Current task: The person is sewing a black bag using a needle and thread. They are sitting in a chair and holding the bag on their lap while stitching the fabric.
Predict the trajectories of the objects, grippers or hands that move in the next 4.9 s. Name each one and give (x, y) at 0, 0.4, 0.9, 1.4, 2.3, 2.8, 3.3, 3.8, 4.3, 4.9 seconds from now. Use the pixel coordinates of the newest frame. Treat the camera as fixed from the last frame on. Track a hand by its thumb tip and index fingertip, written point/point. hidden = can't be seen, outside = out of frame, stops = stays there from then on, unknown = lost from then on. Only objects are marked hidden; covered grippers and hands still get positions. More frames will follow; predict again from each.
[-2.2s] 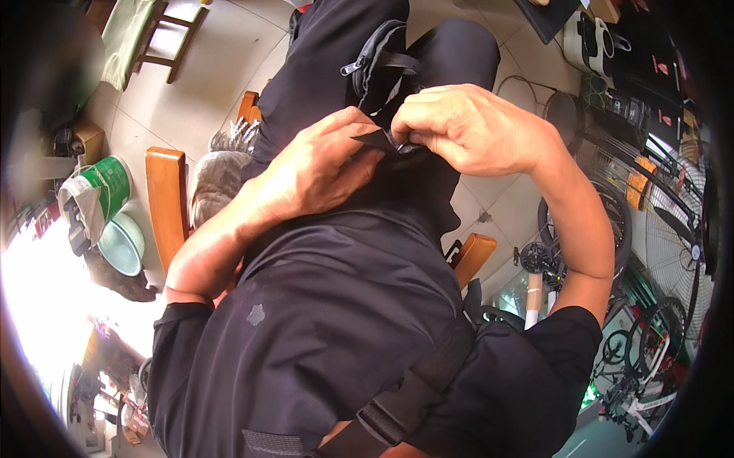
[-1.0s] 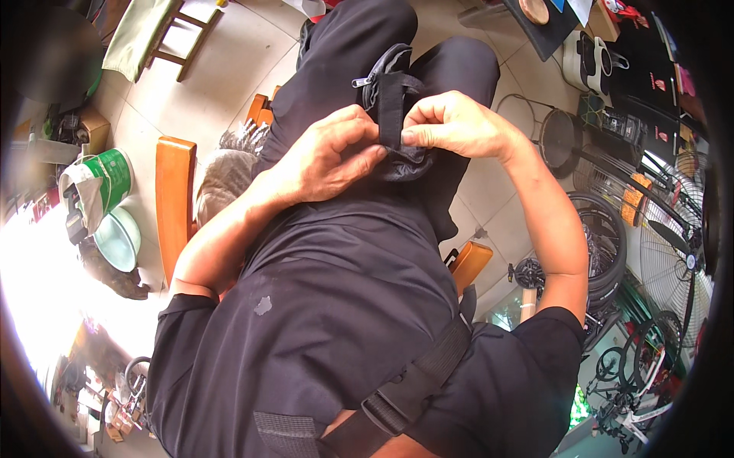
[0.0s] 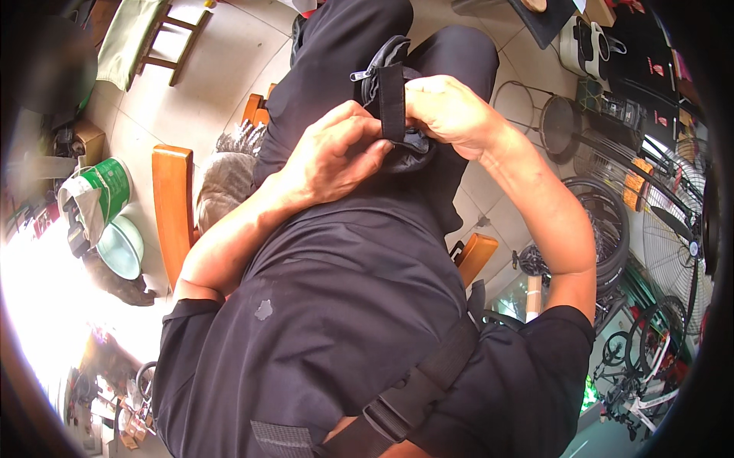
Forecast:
sewing needle with thread: (398, 137) (391, 151) (386, 150) (383, 140) hidden hidden (393, 137) stops
left hand: (383, 147)/(380, 137) (380, 142)/(378, 133) (384, 140)/(373, 134) (378, 127)/(361, 134) (385, 119)/(373, 127) (383, 126)/(366, 132) (376, 130)/(368, 124) (379, 130)/(373, 123) (378, 137)/(378, 122) (374, 137)/(374, 118)
right hand: (396, 105)/(403, 124) (391, 117)/(397, 137) (394, 120)/(395, 132) (454, 72)/(456, 49) (697, 260)/(696, 249) unknown

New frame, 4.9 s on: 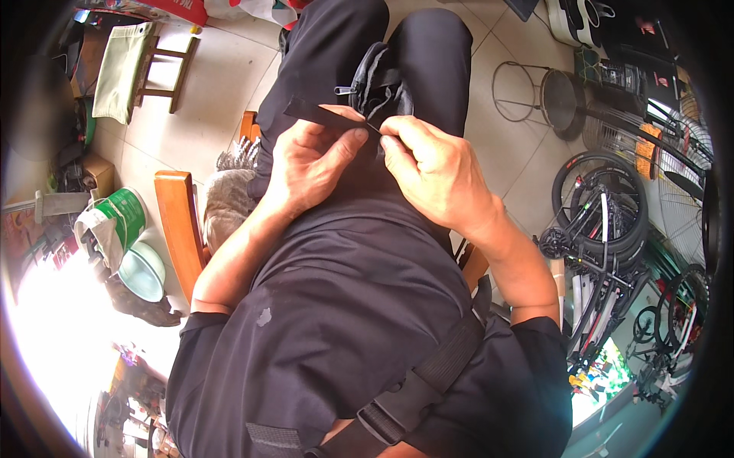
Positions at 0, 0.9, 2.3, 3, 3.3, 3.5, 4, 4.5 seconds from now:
sewing needle with thread: (375, 129) (377, 129) (387, 151) (387, 155) (377, 145) (378, 140) (372, 126) (353, 104)
left hand: (362, 138)/(359, 118) (361, 128)/(361, 113) (362, 145)/(367, 131) (361, 153)/(365, 134) (365, 142)/(362, 132) (368, 147)/(368, 137) (369, 148)/(377, 138) (348, 124)/(347, 110)
right hand: (391, 143)/(392, 131) (392, 144)/(404, 137) (396, 163)/(397, 145) (390, 168)/(408, 169) (383, 164)/(399, 167) (384, 162)/(401, 162) (384, 152)/(404, 150) (442, 165)/(454, 140)

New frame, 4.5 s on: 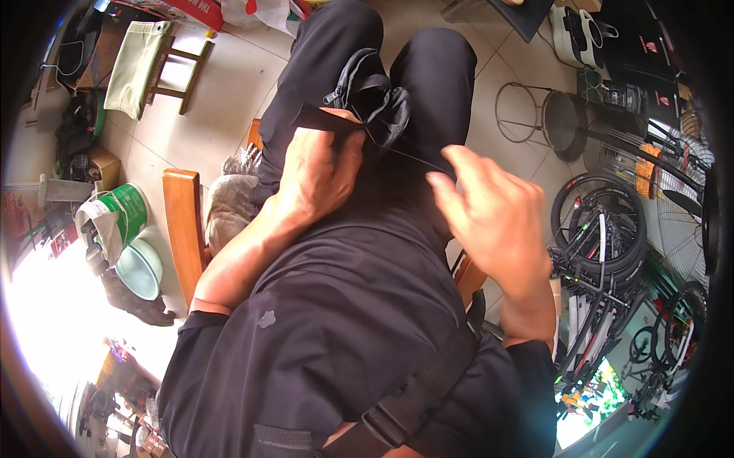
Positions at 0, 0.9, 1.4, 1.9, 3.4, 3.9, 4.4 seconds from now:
black zippered fabric bag: (374, 105) (363, 113) (375, 120) (366, 125) (351, 125) (358, 135) (364, 123)
sewing needle with thread: (359, 117) (372, 143) (563, 61) (644, 44) (355, 133) (361, 141) (372, 125)
left hand: (353, 136)/(353, 122) (361, 159)/(372, 151) (356, 153)/(360, 141) (346, 155)/(346, 144) (336, 135)/(342, 138) (348, 139)/(347, 147) (350, 130)/(361, 130)
right hand: (441, 179)/(453, 156) (384, 144)/(385, 141) outside unknown

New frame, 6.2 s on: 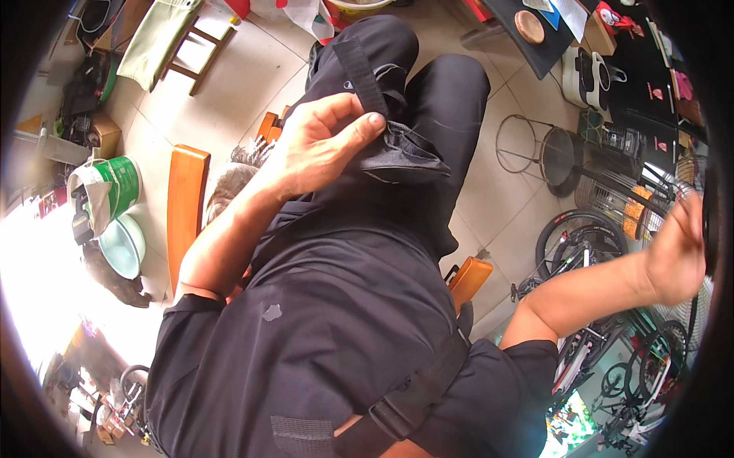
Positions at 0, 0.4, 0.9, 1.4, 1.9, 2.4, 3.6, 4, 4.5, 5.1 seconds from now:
sewing needle with thread: hidden (408, 140) (398, 142) (395, 142) (396, 140) (397, 146) (401, 138) (398, 142) (393, 147) (389, 153)
left hand: (378, 125)/(377, 129) (377, 132)/(385, 118) (376, 129)/(380, 121) (372, 127)/(371, 126) (376, 127)/(370, 129) (376, 145)/(372, 141) (381, 166)/(382, 150) (378, 162)/(375, 152) (367, 161)/(364, 145) (365, 161)/(363, 149)

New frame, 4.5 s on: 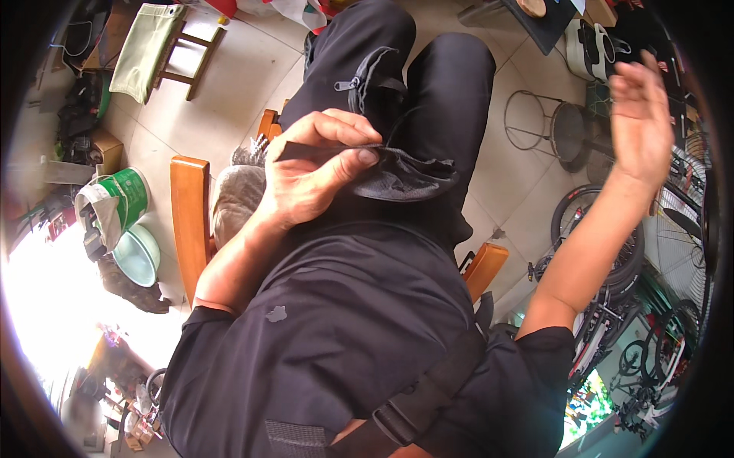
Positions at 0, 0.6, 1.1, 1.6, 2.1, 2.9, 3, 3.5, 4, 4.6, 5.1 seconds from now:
black zippered fabric bag: (396, 133) (388, 132) (387, 133) (383, 123) (385, 124) (399, 137) (402, 139) (404, 143) (395, 135) (391, 126) (384, 124)
sewing needle with thread: (396, 141) (392, 147) (397, 152) (389, 148) (385, 144) (386, 128) (386, 126) (375, 120) hidden hidden (384, 116)
left hand: (369, 157)/(365, 140) (367, 157)/(365, 144) (370, 160)/(366, 143) (375, 163)/(367, 149) (373, 154)/(373, 138) (380, 168)/(378, 153) (380, 167)/(379, 151) (380, 163)/(376, 143) (370, 158)/(368, 144) (355, 137)/(357, 124) (353, 125)/(360, 126)
right hand: (648, 82)/(638, 66) (421, 157)/(419, 151) (418, 162)/(418, 154) (400, 178)/(409, 171) (400, 174)/(414, 161) (397, 124)/(392, 131) (390, 126)/(388, 135) (379, 106)/(379, 115) (593, 49)/(600, 59) (580, 53)/(574, 47) (402, 113)/(393, 107)

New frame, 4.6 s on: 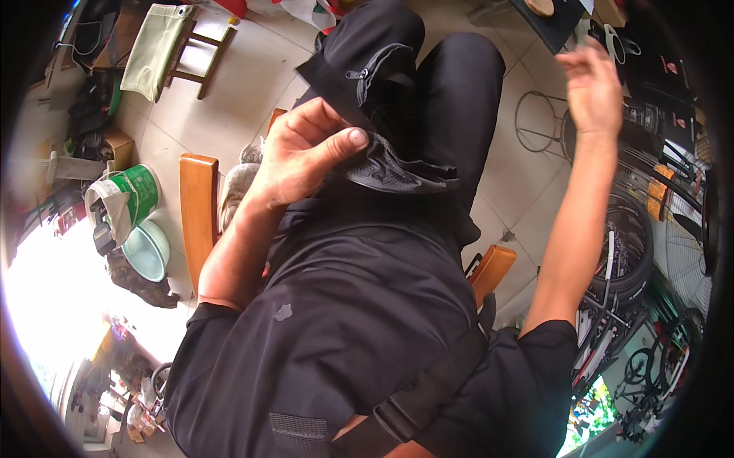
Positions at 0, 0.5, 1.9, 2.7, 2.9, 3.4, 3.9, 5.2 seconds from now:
black zippered fabric bag: (396, 126) (390, 124) (386, 135) (387, 135) (387, 135) (385, 137) (387, 130) (383, 113)
sewing needle with thread: hidden (389, 117) (387, 129) (388, 128) (388, 128) (384, 132) (382, 127) (375, 145)
left hand: (361, 138)/(363, 125) (359, 126)/(366, 126) (365, 128)/(361, 140) (360, 129)/(375, 127) (359, 130)/(374, 128) (370, 128)/(362, 142) (367, 126)/(369, 131) (379, 123)/(375, 133)
right hand: (587, 51)/(581, 46) (407, 114)/(399, 107) (405, 125)/(395, 118) (405, 124)/(395, 118) (405, 125)/(393, 119) (393, 130)/(385, 126) (392, 129)/(388, 118) (396, 142)/(395, 127)

